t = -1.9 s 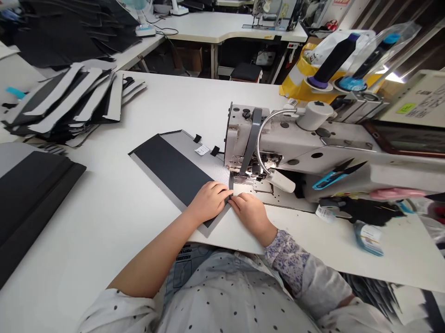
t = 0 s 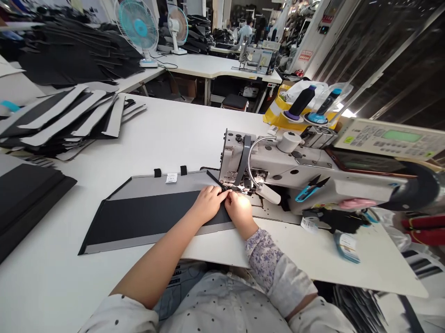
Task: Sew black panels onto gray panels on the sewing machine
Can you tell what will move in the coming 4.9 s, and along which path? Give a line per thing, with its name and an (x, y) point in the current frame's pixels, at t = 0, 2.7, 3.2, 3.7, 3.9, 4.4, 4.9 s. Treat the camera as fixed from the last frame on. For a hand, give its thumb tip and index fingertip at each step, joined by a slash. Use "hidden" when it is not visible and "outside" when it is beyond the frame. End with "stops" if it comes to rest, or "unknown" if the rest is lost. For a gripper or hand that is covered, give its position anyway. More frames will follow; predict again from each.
gray and black panel with tabs and label: (159, 211) (215, 186) (215, 186) (181, 210) (161, 224) (153, 237) (159, 241)
long light gray strip: hidden hidden (348, 253) (199, 242) (192, 249) (195, 250) (195, 262)
right hand: (230, 196)/(229, 199) (415, 301)/(412, 311) outside/(313, 324) (202, 237)/(203, 235) (200, 243)/(196, 235) (199, 260)/(199, 260) (202, 270)/(201, 268)

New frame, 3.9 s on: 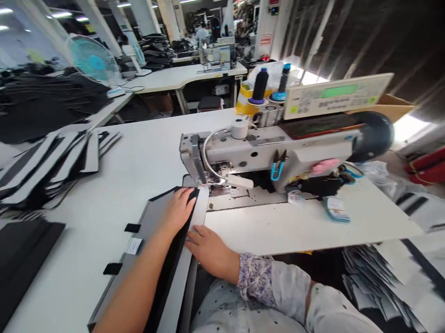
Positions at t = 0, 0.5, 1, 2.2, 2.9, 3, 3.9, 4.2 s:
gray and black panel with tabs and label: (147, 245) (142, 260) (149, 261) (159, 257) (164, 236) (165, 230) (173, 202) (177, 190)
long light gray strip: (184, 259) (188, 262) (189, 267) (194, 265) (197, 253) (196, 248) (200, 203) (201, 196)
left hand: (191, 202)/(192, 194) (200, 193)/(202, 192) (202, 193)/(202, 192) (201, 202)/(208, 196) (206, 209)/(209, 199) (206, 208)/(209, 197) (205, 206)/(209, 196) (202, 219)/(208, 210)
right hand: (192, 251)/(186, 244) (194, 268)/(194, 268) (199, 277)/(199, 275) (210, 260)/(210, 261) (214, 235)/(211, 237) (214, 234)/(211, 236) (215, 248)/(212, 249) (213, 235)/(208, 237)

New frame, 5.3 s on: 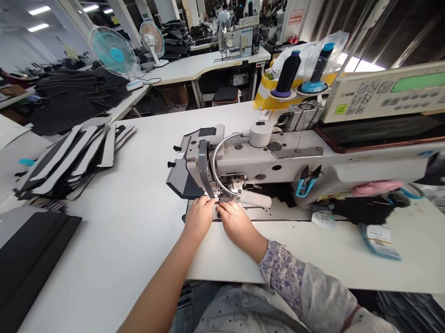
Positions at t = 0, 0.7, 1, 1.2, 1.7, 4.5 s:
gray and black panel with tabs and label: (189, 166) (188, 164) (172, 199) (163, 210) (165, 204) hidden
long light gray strip: (217, 139) (217, 132) (205, 179) (205, 179) (198, 181) hidden
left hand: (208, 205)/(216, 199) (207, 199)/(211, 197) (208, 279)/(200, 256) (200, 276)/(194, 254) (208, 226)/(210, 213) (116, 248)/(118, 250)
right hand: (223, 214)/(215, 209) (225, 214)/(217, 215) (227, 232)/(219, 233) (225, 241)/(221, 238) (306, 213)/(324, 201) (206, 280)/(195, 263)

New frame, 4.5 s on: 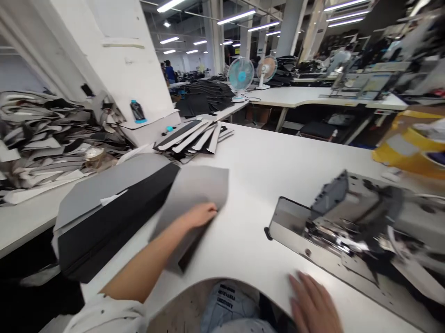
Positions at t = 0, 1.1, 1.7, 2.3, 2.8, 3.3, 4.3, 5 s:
plain gray panel: (193, 203) (284, 208) (283, 203) (289, 182) (290, 178) (288, 180) (242, 226) (244, 223)
left hand: (218, 211)/(217, 213) (301, 274)/(297, 274) (292, 262)/(301, 263) (301, 226)/(305, 229) (301, 221)/(305, 225) (299, 216)/(299, 214) (307, 238)/(315, 233) (306, 234)/(316, 230)
right hand: (287, 298)/(285, 273) (315, 283)/(310, 286) (315, 278)/(307, 267) (315, 241)/(311, 230) (316, 238)/(313, 228) (316, 237)/(313, 228) (313, 242)/(317, 252) (311, 237)/(314, 246)

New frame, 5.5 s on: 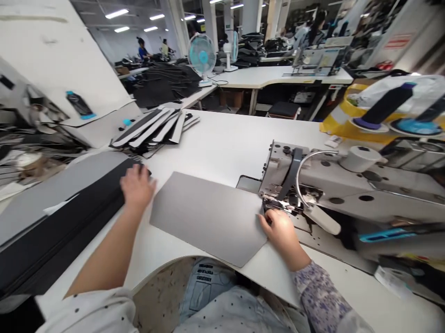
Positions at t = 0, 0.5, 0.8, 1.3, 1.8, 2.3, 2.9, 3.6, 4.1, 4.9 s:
plain gray panel: (207, 215) (213, 219) (207, 232) (200, 222) (207, 226) (209, 227) (201, 216) (209, 198) (214, 184) (205, 202)
black rectangular panel: (73, 220) (66, 198) (188, 205) (202, 201) (212, 206) (216, 205) (206, 197) (214, 182) (218, 170) (207, 184)
left hand: (160, 182)/(148, 171) (83, 194)/(85, 185) (185, 218)/(204, 211) (247, 218)/(260, 210) (189, 190)/(188, 187) (172, 189)/(169, 186) (252, 214)/(255, 201) (253, 203)/(264, 204) (255, 187)/(258, 189) (252, 208)/(252, 204)
right hand: (261, 215)/(267, 224) (259, 219)/(268, 227) (263, 214)/(268, 223) (265, 211)/(265, 217) (229, 255)/(223, 248) (227, 253)/(221, 246) (270, 208)/(265, 204) (269, 212)/(264, 210) unknown

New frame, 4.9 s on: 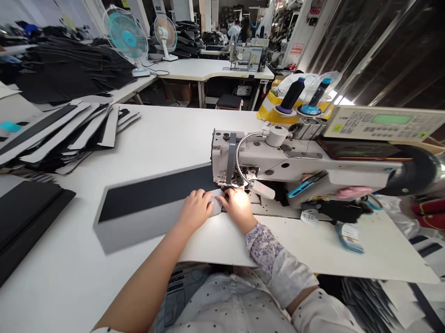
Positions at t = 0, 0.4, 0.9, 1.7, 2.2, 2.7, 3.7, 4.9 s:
plain gray panel: (160, 211) (154, 248) (159, 237) (163, 207) (159, 243) (197, 248) (197, 236) (197, 219)
black rectangular panel: (159, 191) (148, 233) (153, 221) (159, 193) (151, 222) (169, 229) (174, 217) (177, 199)
small black fabric tab: hidden hidden hidden hidden hidden (249, 201) (222, 195) (228, 187)
left hand: (211, 201)/(211, 197) (216, 199)/(222, 192) (215, 208)/(225, 201) (209, 189)/(217, 191) (208, 194)/(212, 189) (209, 200)/(217, 194) (215, 197)/(219, 197) (215, 185)/(214, 187)
right hand: (220, 195)/(226, 195) (224, 201)/(221, 200) (225, 207)/(224, 207) (255, 194)/(252, 191) (261, 194)/(257, 194) (245, 202)/(247, 197) (225, 197)/(222, 196) (234, 193)/(230, 188)

